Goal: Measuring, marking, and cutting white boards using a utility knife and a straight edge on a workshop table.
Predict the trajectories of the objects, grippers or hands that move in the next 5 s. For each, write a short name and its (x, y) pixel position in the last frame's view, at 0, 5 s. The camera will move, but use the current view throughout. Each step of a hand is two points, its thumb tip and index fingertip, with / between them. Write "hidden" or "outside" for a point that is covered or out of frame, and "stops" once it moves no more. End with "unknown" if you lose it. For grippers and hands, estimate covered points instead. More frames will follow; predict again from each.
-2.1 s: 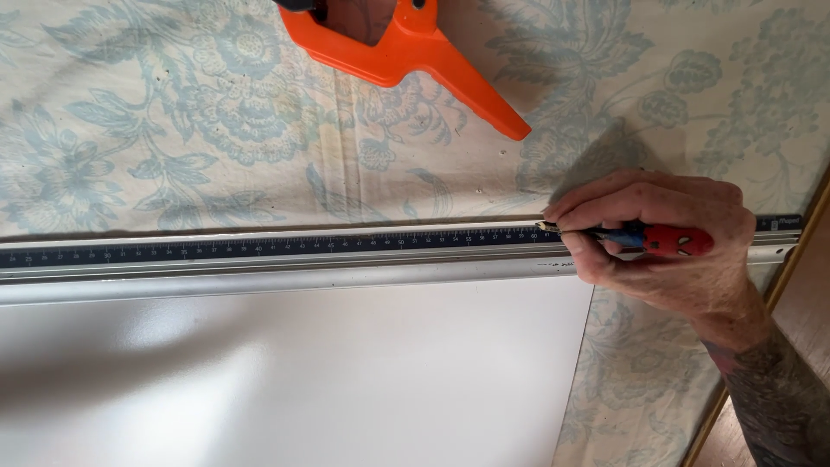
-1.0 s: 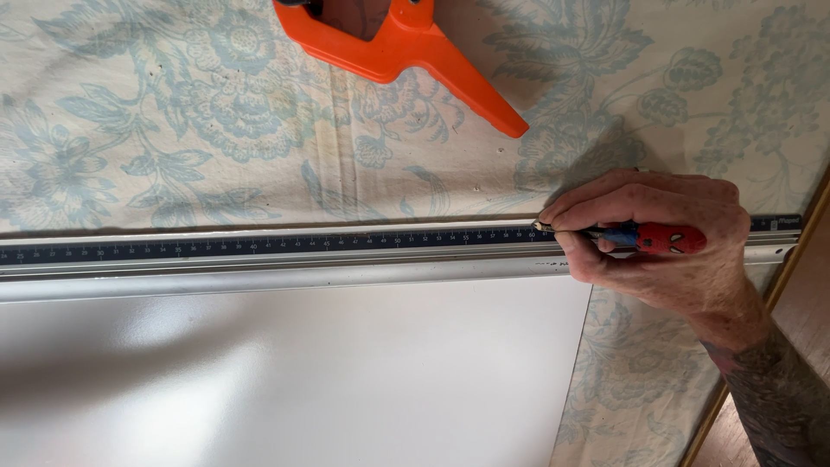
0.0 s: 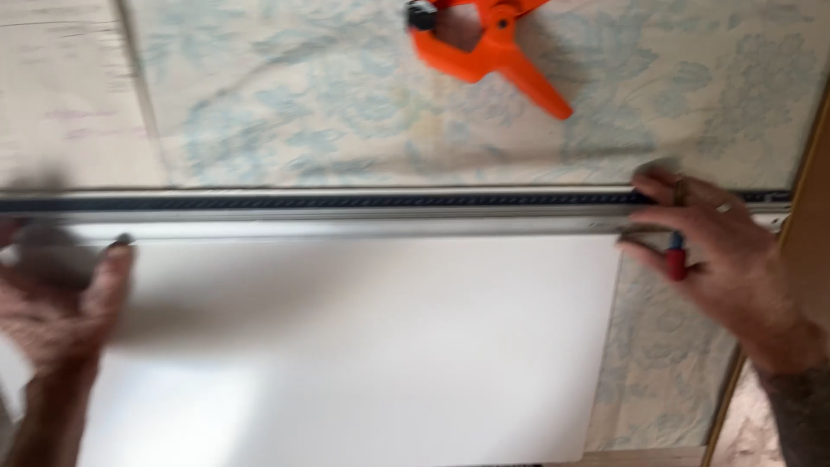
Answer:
red and blue Spider-Man pen: (676, 237) (660, 174)
right hand: (622, 248)/(632, 218) (605, 181)/(607, 170)

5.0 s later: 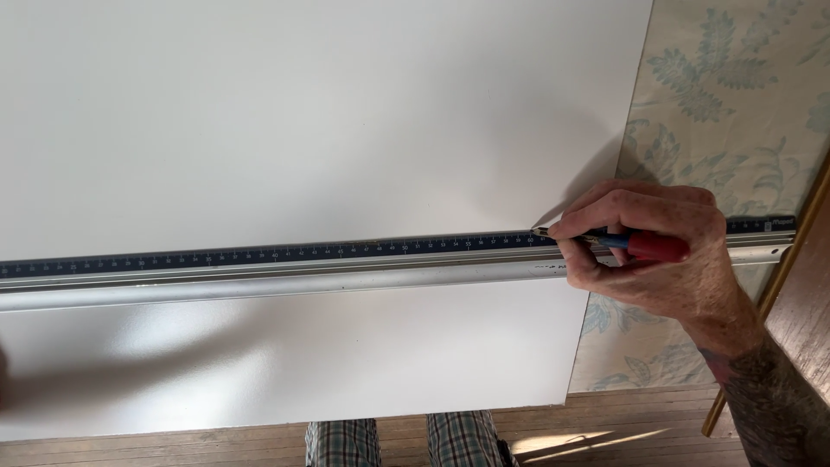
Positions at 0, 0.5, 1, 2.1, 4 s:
long aluminium ruler with dark scale: hidden hidden (340, 258) (355, 312) (317, 368)
red and blue Spider-Man pen: (619, 241) (614, 244) (682, 228) outside hidden
large white board: (298, 195) (298, 195) (298, 195) (292, 279) (261, 183)
right hand: (558, 240)/(557, 233) (555, 241)/(551, 235) (611, 218)/(590, 217) outside/(556, 456) unknown

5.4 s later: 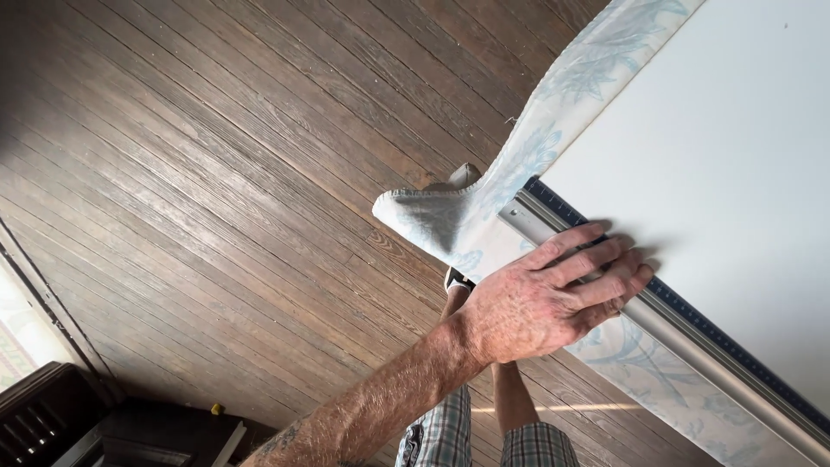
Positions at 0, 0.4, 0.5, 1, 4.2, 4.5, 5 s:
long aluminium ruler with dark scale: (720, 357) (720, 358) (721, 359) (631, 362) (692, 359) (648, 335) (636, 332)
left hand: (628, 297)/(654, 267) (621, 295)/(658, 273) (620, 295)/(659, 274) (610, 321)/(650, 290) (594, 272)/(645, 271) (608, 312)/(643, 276) (631, 322)/(659, 290)

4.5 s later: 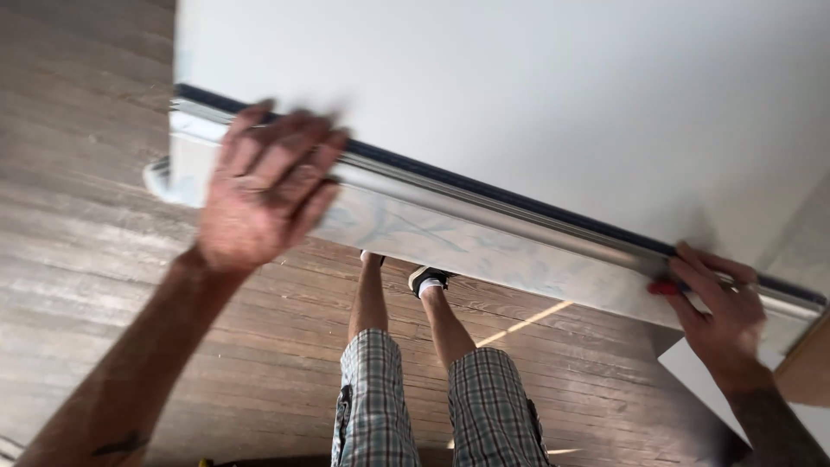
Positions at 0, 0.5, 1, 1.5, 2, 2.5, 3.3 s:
long aluminium ruler with dark scale: (512, 217) (561, 223) (576, 225) (595, 230) (601, 232) (612, 232) (613, 232)
red and blue Spider-Man pen: (677, 287) (708, 290) (725, 289) (809, 271) (796, 277) stops
left hand: (343, 182)/(346, 133) (370, 184)/(371, 142) (646, 268)/(674, 261) (656, 257)/(686, 257) (655, 256)/(685, 257) (662, 258)/(684, 257) (665, 258)/(687, 256)
right hand: (663, 279)/(673, 263) (679, 284)/(697, 266) (705, 282)/(706, 261) (798, 263)/(762, 251) (754, 263)/(757, 261) stops

